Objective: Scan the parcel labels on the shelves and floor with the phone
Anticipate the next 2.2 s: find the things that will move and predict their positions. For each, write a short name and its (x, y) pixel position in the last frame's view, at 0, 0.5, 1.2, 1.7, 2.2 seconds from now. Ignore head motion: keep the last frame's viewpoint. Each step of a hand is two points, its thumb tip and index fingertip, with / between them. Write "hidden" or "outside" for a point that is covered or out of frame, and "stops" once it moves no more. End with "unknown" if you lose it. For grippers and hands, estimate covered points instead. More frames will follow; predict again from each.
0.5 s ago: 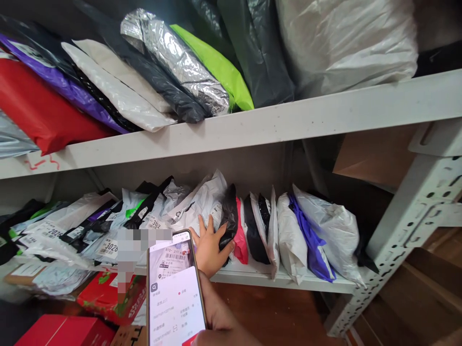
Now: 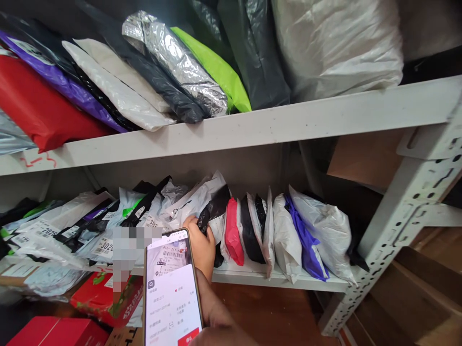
smartphone: (197, 272) (214, 260) (213, 265) (218, 253) (216, 253)
black plastic mailer bag: (215, 207) (220, 200) (207, 201) stops
left hand: (205, 226)/(203, 216) (215, 218)/(216, 214) (201, 224)/(196, 208) unknown

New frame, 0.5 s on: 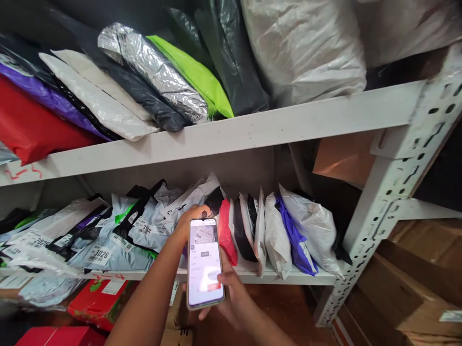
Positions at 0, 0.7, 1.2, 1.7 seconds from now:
black plastic mailer bag: (212, 202) (200, 204) stops
left hand: (207, 220)/(209, 217) (194, 226)/(189, 211) unknown
right hand: (215, 277)/(207, 238) (209, 281)/(204, 244) (216, 255)/(210, 237) (215, 253)/(209, 236)

